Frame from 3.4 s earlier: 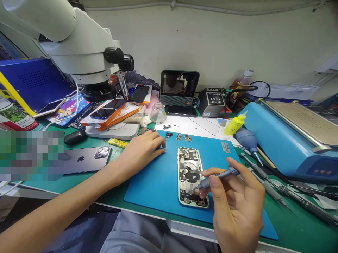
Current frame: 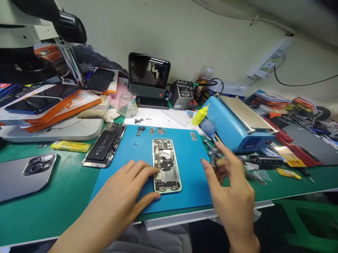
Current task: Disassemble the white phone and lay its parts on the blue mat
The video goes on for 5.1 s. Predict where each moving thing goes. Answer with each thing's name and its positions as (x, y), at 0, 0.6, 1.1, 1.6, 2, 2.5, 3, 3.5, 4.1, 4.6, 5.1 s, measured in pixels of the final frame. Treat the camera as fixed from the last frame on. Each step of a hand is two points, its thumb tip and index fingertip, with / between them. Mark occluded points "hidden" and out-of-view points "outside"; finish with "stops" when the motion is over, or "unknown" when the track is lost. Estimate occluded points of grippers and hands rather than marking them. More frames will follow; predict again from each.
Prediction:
blue-gray precision screwdriver: (214, 159) (205, 190) (205, 190) (205, 190) (205, 190) (205, 190) (205, 190) hidden hidden hidden hidden
silver-gray precision screwdriver: hidden (225, 161) (220, 156) (204, 168) (180, 167) (171, 174) (173, 173) (183, 169) (188, 172) (183, 175) (193, 173)
left hand: (157, 191)/(159, 175) (156, 190)/(159, 174) (156, 190)/(160, 175) (157, 193)/(162, 174) (158, 192)/(161, 173) (157, 190)/(161, 173) (158, 191)/(160, 173) (157, 186)/(162, 180) (161, 179)/(162, 183) (158, 176)/(159, 185) (163, 181)/(166, 184)
right hand: (203, 161)/(216, 143) (214, 155)/(215, 157) (216, 156)/(218, 151) (193, 169)/(211, 150) (176, 172)/(187, 150) (167, 175)/(176, 157) (177, 177)/(181, 154) (176, 175)/(191, 152) (183, 176)/(197, 154) (182, 182)/(185, 160) (188, 175)/(202, 156)

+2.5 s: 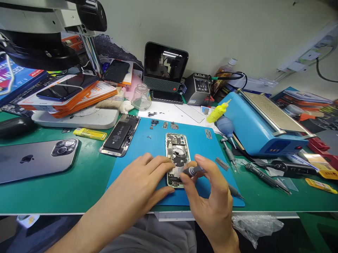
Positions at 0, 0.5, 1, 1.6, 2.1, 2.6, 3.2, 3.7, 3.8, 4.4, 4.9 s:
silver-gray precision screwdriver: (191, 171) (192, 170) (202, 167) (208, 171) (203, 174) (214, 173) (224, 174) (209, 176) (207, 174) (225, 174) (221, 172)
left hand: (171, 185)/(175, 169) (171, 186)/(175, 169) (172, 181)/(177, 176) (176, 175)/(177, 179) (173, 172)/(174, 181) (177, 177)/(181, 180) (176, 175)/(179, 181) (176, 175)/(176, 184) (177, 175)/(176, 183) (189, 177)/(187, 181) (188, 180)/(188, 183)
right hand: (183, 172)/(199, 153) (194, 175)/(203, 151) (193, 172)/(214, 150) (199, 175)/(219, 154) (199, 181)/(207, 158) (206, 175)/(227, 156) (217, 171)/(235, 158) (198, 174)/(218, 162) (203, 177)/(220, 160) (216, 174)/(243, 158) (215, 171)/(236, 156)

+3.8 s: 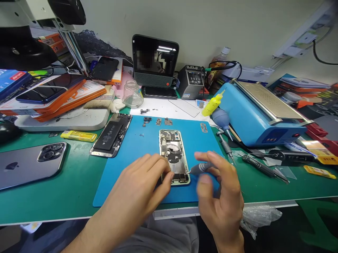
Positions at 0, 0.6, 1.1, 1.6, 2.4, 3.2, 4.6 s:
silver-gray precision screwdriver: (201, 169) (220, 167) (215, 166) (213, 169) (210, 176) (213, 168) (231, 164)
left hand: (170, 171)/(170, 180) (183, 173)/(182, 177) (183, 176)/(183, 179) (182, 176)/(181, 180) (182, 175)/(185, 177) (182, 175)/(185, 175) (147, 150)/(151, 154)
right hand: (198, 172)/(211, 153) (210, 168)/(235, 150) (209, 165)/(229, 148) (206, 167)/(225, 150) (196, 172)/(212, 162) (206, 167)/(226, 147) (230, 161)/(249, 145)

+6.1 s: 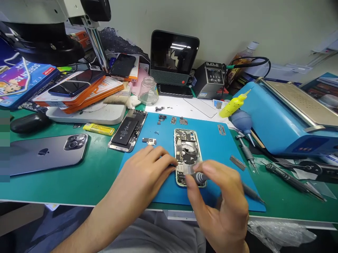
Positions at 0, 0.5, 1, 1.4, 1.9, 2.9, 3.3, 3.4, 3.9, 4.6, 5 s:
blue-gray precision screwdriver: (246, 190) (246, 190) (246, 190) (246, 190) (246, 190) (246, 190) (246, 190) (246, 190) (213, 159) (198, 153) (195, 152)
silver-gray precision screwdriver: (199, 178) (207, 176) (213, 170) (231, 168) (233, 169) (255, 162) (254, 165) (250, 165) (254, 167) (261, 172) (261, 172)
left hand: (173, 165)/(175, 168) (173, 165)/(174, 169) (179, 177)/(179, 179) (177, 173)/(178, 176) (178, 176)/(181, 179) (169, 162)/(172, 165) (169, 160)/(172, 164) (168, 160)/(171, 164) (168, 161)/(171, 164) (165, 160)/(171, 163) (161, 159)/(169, 161)
right hand: (193, 178)/(202, 162) (196, 180)/(220, 160) (205, 174)/(231, 152) (226, 169)/(257, 151) (226, 168)/(259, 151) (248, 159)/(315, 133) (246, 167)/(243, 153) (244, 171)/(240, 157) (220, 157)/(243, 138) (189, 152)/(199, 131) (181, 155)/(188, 130)

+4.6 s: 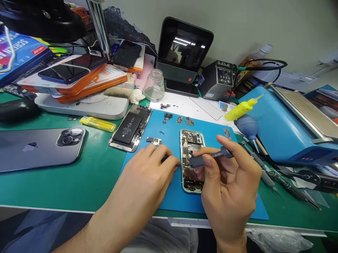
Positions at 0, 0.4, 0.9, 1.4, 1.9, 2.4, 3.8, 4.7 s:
blue-gray precision screwdriver: (207, 158) (199, 158) (203, 159) (223, 164) (263, 159) (242, 164) stops
black precision screwdriver: (290, 188) (290, 188) (290, 188) (290, 188) hidden hidden (283, 186) (248, 175)
left hand: (172, 163)/(177, 166) (167, 162)/(175, 165) (167, 162)/(175, 166) (177, 168)/(178, 168) (175, 169)/(177, 172) (175, 168)/(175, 175) (178, 170)/(172, 176) (174, 164)/(174, 171)
right hand: (200, 158)/(219, 138) (191, 161)/(210, 136) (202, 162)/(209, 137) (210, 165)/(245, 142) (245, 162)/(278, 146) (266, 154)/(256, 153) (283, 180)/(274, 174) (229, 174)/(269, 154)

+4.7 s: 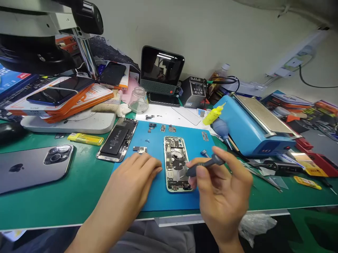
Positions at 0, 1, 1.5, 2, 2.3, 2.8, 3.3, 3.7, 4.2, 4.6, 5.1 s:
black precision screwdriver: (203, 166) (185, 173) (185, 171) (194, 171) (190, 175) (213, 169) (188, 176) (186, 178) (185, 175) (185, 174) (188, 199)
left hand: (156, 167)/(158, 174) (159, 168)/(160, 173) (158, 166)/(159, 173) (160, 171)/(161, 176) (164, 178)/(167, 180) (163, 176)/(163, 181) (165, 179)/(168, 182) (163, 183)/(167, 181) (162, 182)/(166, 182) (162, 181)/(167, 182) (161, 175)/(166, 177)
right hand: (197, 168)/(217, 149) (177, 174)/(182, 163) (183, 178)/(189, 155) (187, 173)/(199, 150) (185, 178)/(198, 157) (212, 167)/(228, 153) (176, 168)/(173, 174) (178, 169)/(172, 175) (174, 167)/(172, 174) (177, 168)/(173, 170) (182, 192)/(171, 174)

